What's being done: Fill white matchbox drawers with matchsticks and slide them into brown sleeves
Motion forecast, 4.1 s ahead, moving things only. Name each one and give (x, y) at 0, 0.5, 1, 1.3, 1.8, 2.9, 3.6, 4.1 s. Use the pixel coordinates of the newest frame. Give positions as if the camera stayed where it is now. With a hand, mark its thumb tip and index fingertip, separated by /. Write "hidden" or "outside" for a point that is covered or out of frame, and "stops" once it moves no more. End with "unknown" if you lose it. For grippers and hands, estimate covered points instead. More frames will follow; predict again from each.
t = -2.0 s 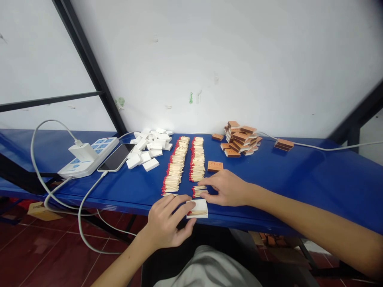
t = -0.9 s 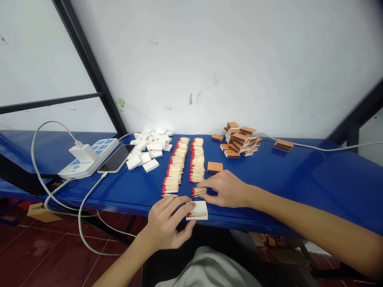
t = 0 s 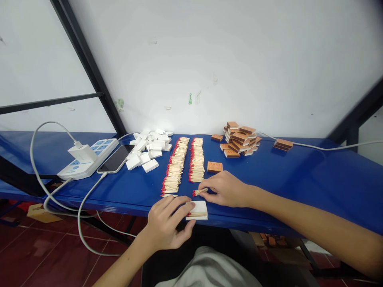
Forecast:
small bunch of red-tipped matchsticks: (200, 191) (200, 190) (199, 197) (196, 204) (197, 205) (198, 212) stops
left hand: (191, 217)/(194, 206) (189, 213)/(193, 200) (188, 211)/(192, 197) (190, 212)/(193, 201) (189, 212)/(192, 202) (190, 217)/(195, 206) stops
right hand: (201, 193)/(200, 194) (202, 190)/(201, 193) (201, 200)/(199, 201) (197, 206)/(195, 207) (204, 186)/(207, 188) (211, 192)/(210, 191) (208, 189)/(208, 189) (206, 190)/(207, 191)

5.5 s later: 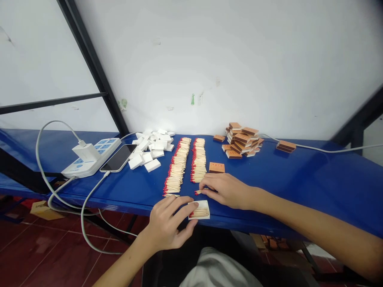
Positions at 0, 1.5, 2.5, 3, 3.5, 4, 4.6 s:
few red-tipped matchsticks: (200, 192) (195, 201) (199, 203) (198, 204) hidden hidden hidden
left hand: (192, 216)/(197, 207) (190, 211)/(192, 197) (194, 213)/(196, 199) (193, 213)/(195, 201) (193, 215)/(196, 204) (193, 217)/(197, 206) (193, 217)/(197, 207)
right hand: (202, 191)/(202, 193) (200, 197)/(200, 200) (204, 201)/(206, 206) (205, 202)/(208, 206) (205, 186)/(201, 183) (205, 188)/(206, 190) (205, 187)/(206, 188)

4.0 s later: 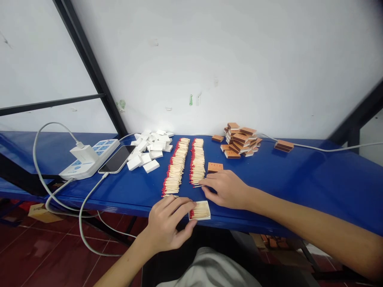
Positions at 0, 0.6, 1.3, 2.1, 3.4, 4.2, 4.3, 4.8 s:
right hand: (204, 188)/(205, 191) (204, 187)/(205, 189) (202, 187)/(200, 187) (203, 187)/(199, 186) (203, 190)/(196, 189) (203, 189)/(203, 193) (203, 188)/(200, 191) (203, 189)/(200, 190)

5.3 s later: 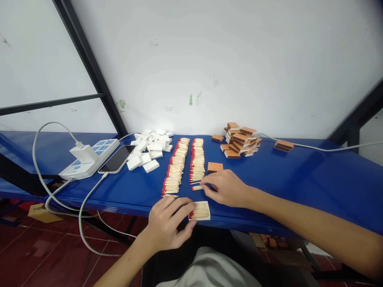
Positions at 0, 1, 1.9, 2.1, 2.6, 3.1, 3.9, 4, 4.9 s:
right hand: (204, 186)/(207, 192) (202, 187)/(196, 184) (203, 187)/(197, 186) (204, 186)/(199, 186) (204, 185)/(204, 190) (203, 187)/(204, 193) (203, 191)/(196, 188) stops

